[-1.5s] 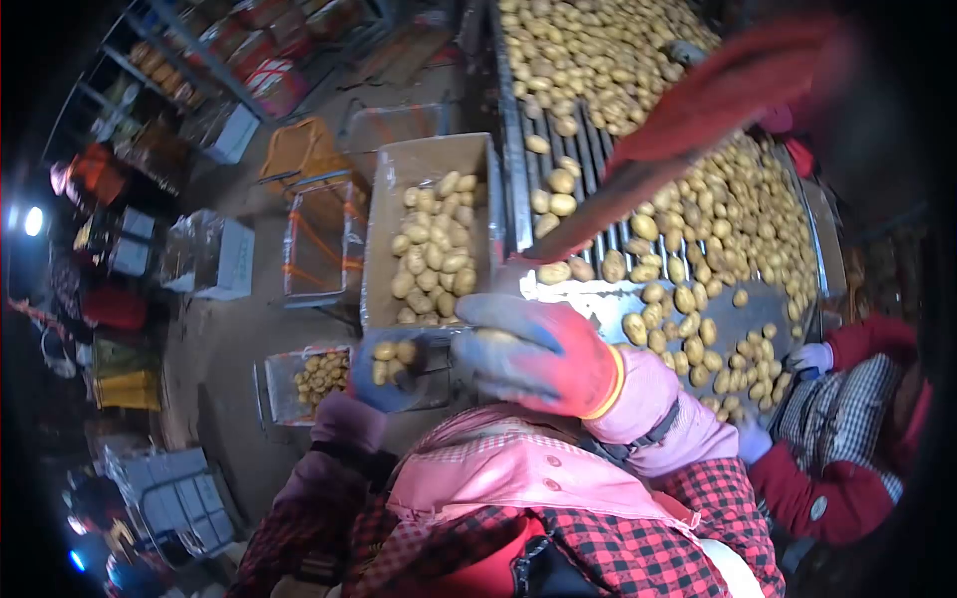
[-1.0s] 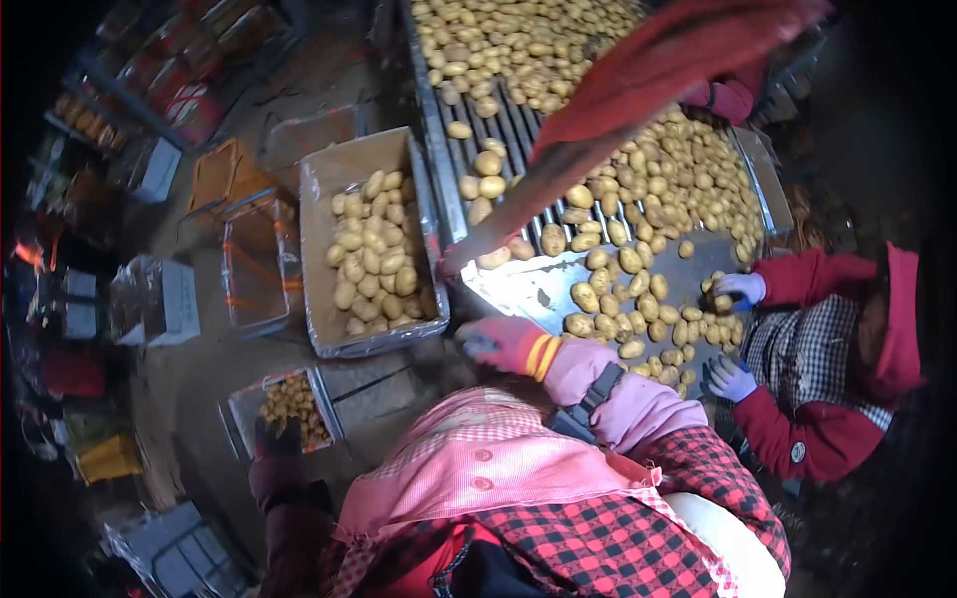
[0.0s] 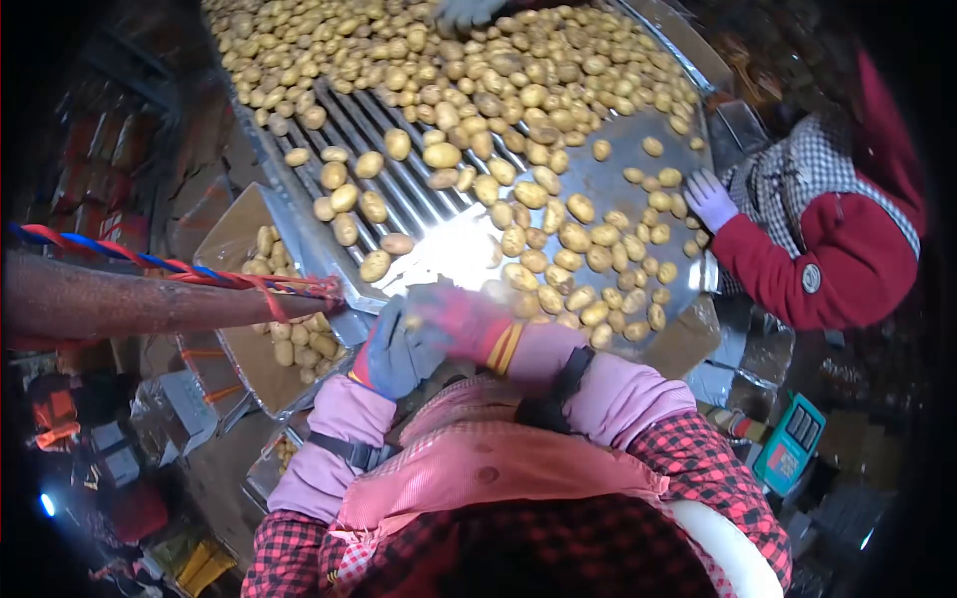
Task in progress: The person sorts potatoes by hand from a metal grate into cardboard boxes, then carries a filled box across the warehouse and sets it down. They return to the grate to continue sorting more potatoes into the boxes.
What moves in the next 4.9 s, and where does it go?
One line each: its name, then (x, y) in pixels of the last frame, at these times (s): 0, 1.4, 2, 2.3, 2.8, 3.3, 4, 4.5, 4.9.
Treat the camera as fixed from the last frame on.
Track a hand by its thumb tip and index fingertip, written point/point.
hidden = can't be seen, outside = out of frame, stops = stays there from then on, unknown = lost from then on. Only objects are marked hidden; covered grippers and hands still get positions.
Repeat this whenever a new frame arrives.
large oval potato: hidden hidden (296, 454) (82, 424) hidden hidden hidden hidden hidden
left hand: (394, 316)/(426, 307) (339, 362)/(365, 377) (317, 423)/(339, 417) (318, 466)/(331, 450) (348, 381)/(367, 369) (411, 260)/(402, 230) stops
right hand: (435, 322)/(418, 294) (543, 311)/(541, 288) (319, 467)/(262, 436) (176, 435)/(144, 405) (473, 325)/(474, 297) (565, 253)/(586, 221) (525, 94)/(531, 62) (512, 124)/(505, 93) (524, 212)/(525, 187)

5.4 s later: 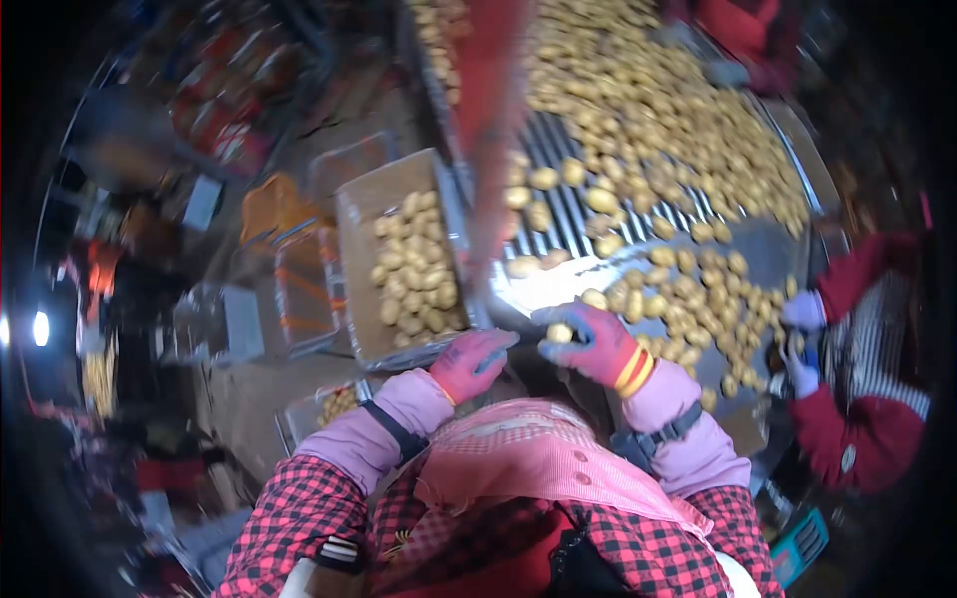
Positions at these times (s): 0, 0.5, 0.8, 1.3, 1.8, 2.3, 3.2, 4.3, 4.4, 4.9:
pale yellow potato: (559, 333) (321, 297) hidden hidden hidden hidden hidden hidden hidden hidden
left hand: (501, 361)/(507, 337) (367, 410)/(360, 392) (365, 399)/(360, 381) (353, 410)/(350, 395) (354, 411)/(350, 396) (359, 410)/(357, 394) (368, 399)/(365, 383) (377, 394)/(373, 377) (378, 395)/(374, 378) (401, 389)/(398, 372)
right hand: (552, 346)/(540, 321) (343, 304)/(319, 279) (290, 387)/(270, 369) (299, 504)/(261, 485) (328, 498)/(293, 479) (359, 498)/(320, 478) (381, 490)/(343, 472) (385, 497)/(346, 484) (389, 495)/(350, 483) (419, 505)/(374, 494)

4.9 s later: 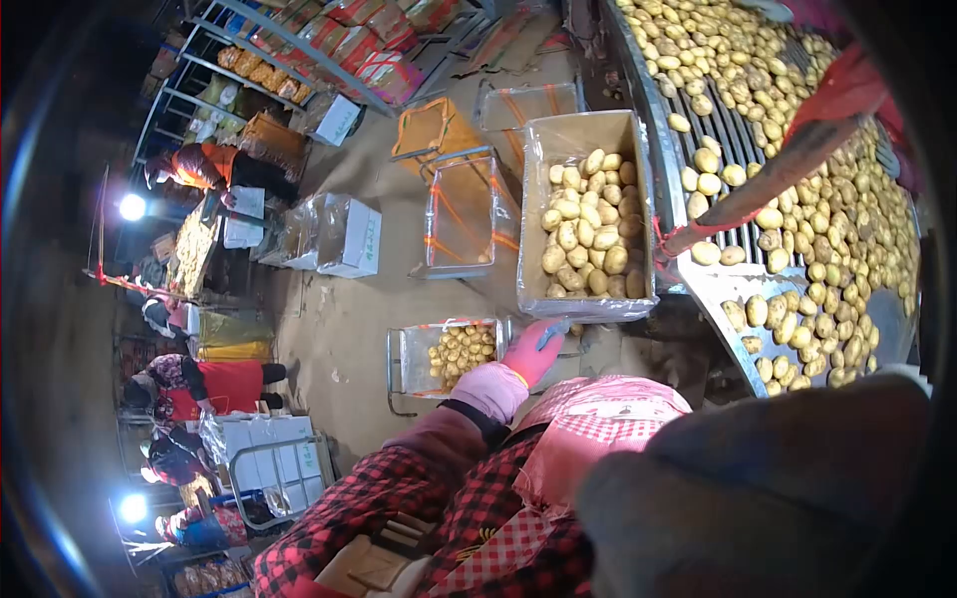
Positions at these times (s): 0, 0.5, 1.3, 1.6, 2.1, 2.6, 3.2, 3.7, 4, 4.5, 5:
long yellow potato: hidden hidden hidden hidden hidden hidden hidden hidden (782, 291) (761, 377) (773, 370)
left hand: (559, 340)/(559, 322) (602, 340)/(606, 325) (760, 363)/(785, 339) (753, 280)/(767, 255) (757, 275)/(765, 253) (764, 274)/(762, 282) (748, 269)/(748, 274) (747, 272)/(750, 272) (766, 267)/(770, 296) (778, 352)/(764, 345) (792, 383)/(792, 369)
right hand: (731, 449)/(694, 431) (792, 415)/(782, 394) (774, 379)/(791, 356) (823, 364)/(840, 347) (852, 305)/(858, 292) (786, 342)/(793, 320) (841, 290)/(850, 278) (836, 227)/(845, 222) (778, 314)/(796, 276) (775, 365)/(770, 352) (766, 372)/(766, 363)

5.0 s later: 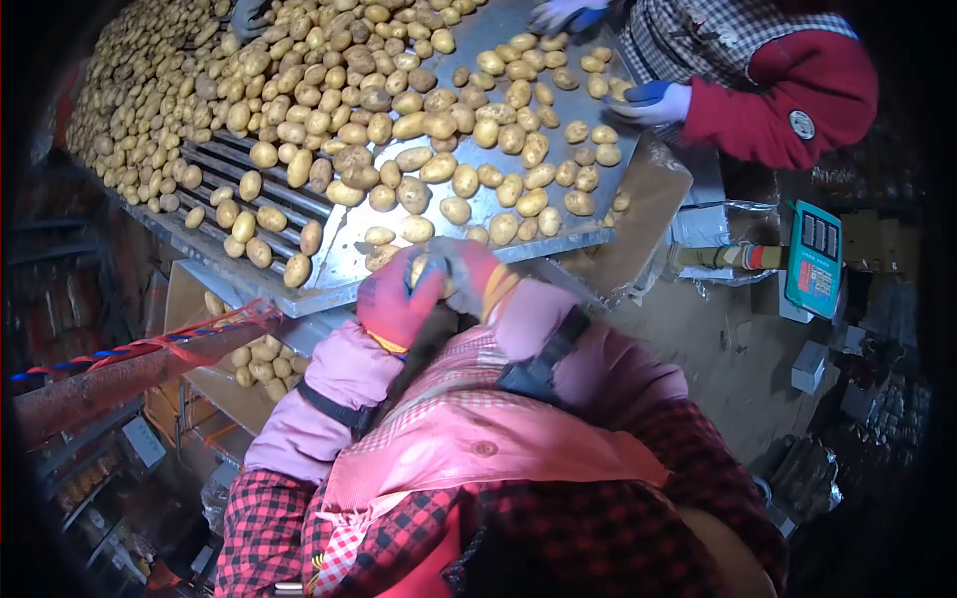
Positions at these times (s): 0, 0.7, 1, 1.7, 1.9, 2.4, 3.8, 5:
long yellow potato: (420, 271) (446, 277) (361, 217) hidden hidden hidden hidden hidden
small potato: hidden (424, 306) (395, 298) (338, 283) (324, 282) (326, 273) (204, 411) hidden
round yellow potato: hidden hidden hidden hidden (421, 58) (336, 143) (327, 333) (142, 522)
left hand: (436, 267)/(428, 249) (442, 246)/(463, 266) (350, 219)/(379, 228) (320, 249)/(347, 242) (309, 254)/(335, 243) (308, 252)/(329, 232) (193, 409)/(186, 396) (323, 516)/(323, 499)
right hand: (426, 271)/(421, 261) (453, 252)/(459, 241) (443, 223)/(445, 205) (390, 116)/(402, 98) (403, 58)/(394, 55) (336, 155)/(332, 132) (309, 302)/(304, 323) (183, 483)/(196, 488)

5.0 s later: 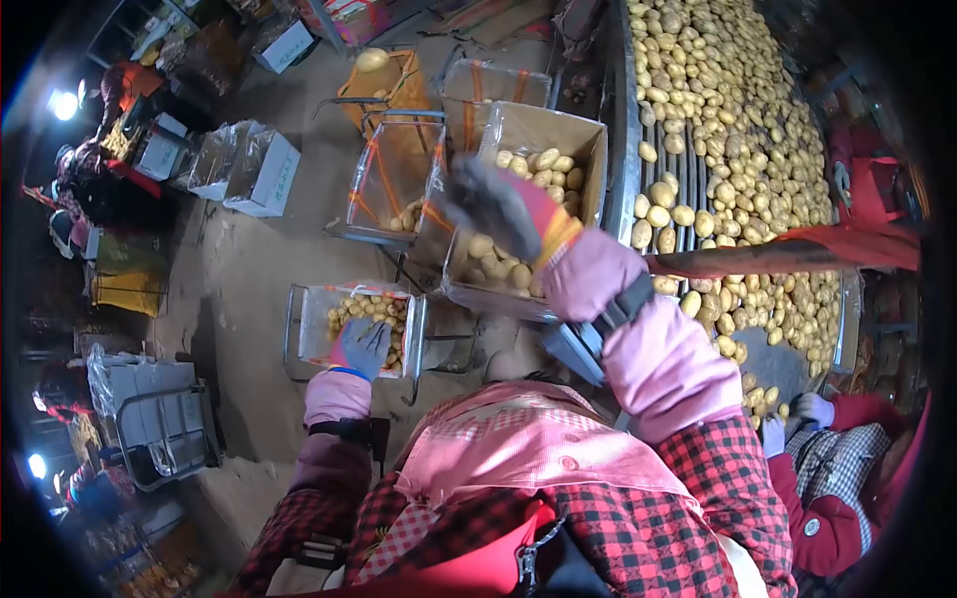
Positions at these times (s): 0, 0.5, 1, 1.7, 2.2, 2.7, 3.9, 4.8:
oval yellow potato: hidden hidden hidden hidden hidden hidden (687, 423) (677, 326)
left hand: (350, 320)/(368, 314) (628, 323)/(633, 325) (670, 377)/(672, 371) (593, 352)/(594, 335) (676, 353)/(692, 316) (675, 336)/(671, 337) (717, 425)/(712, 421) (682, 338)/(677, 313)
right hand: (476, 168)/(459, 183) (642, 422)/(636, 412) (686, 397)/(707, 378) (685, 313)/(705, 294) (657, 468)/(673, 461) (685, 457)/(698, 451) (667, 430)/(669, 423) (681, 396)/(671, 387)

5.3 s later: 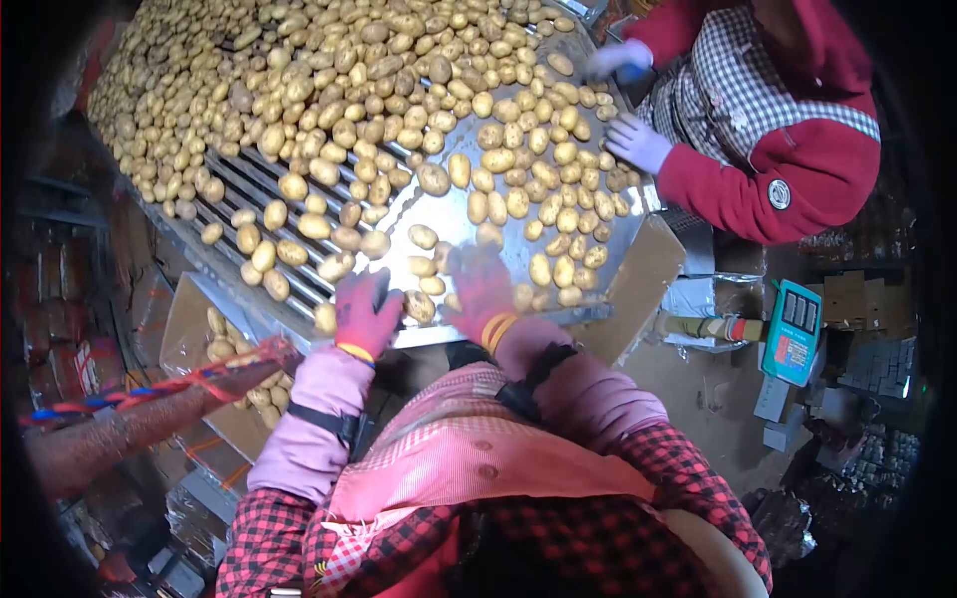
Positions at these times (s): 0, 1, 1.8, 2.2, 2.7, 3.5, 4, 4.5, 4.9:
large blemished potato: (336, 266) (366, 277) (464, 389) hidden hidden hidden hidden hidden hidden
large yellow potato: hidden hidden (388, 284) (388, 284) (388, 284) (259, 572) hidden hidden hidden
spotted yellow potato: hidden hidden (358, 319) (358, 319) (358, 319) hidden hidden (412, 299) (391, 290)
left hand: (394, 299)/(379, 271) (376, 288)/(369, 249) (446, 415)/(446, 362) (281, 416)/(270, 402) (319, 377)/(320, 355) (310, 463)/(297, 441) (318, 452)/(309, 429) (410, 317)/(400, 284) (364, 298)/(364, 279)
right hand: (452, 300)/(456, 256) (388, 272)/(373, 229) (487, 396)/(477, 372) (502, 299)/(509, 263) (404, 259)/(387, 228) (251, 568)/(190, 530) (357, 384)/(333, 364) (477, 282)/(479, 239) (415, 128)/(404, 95)

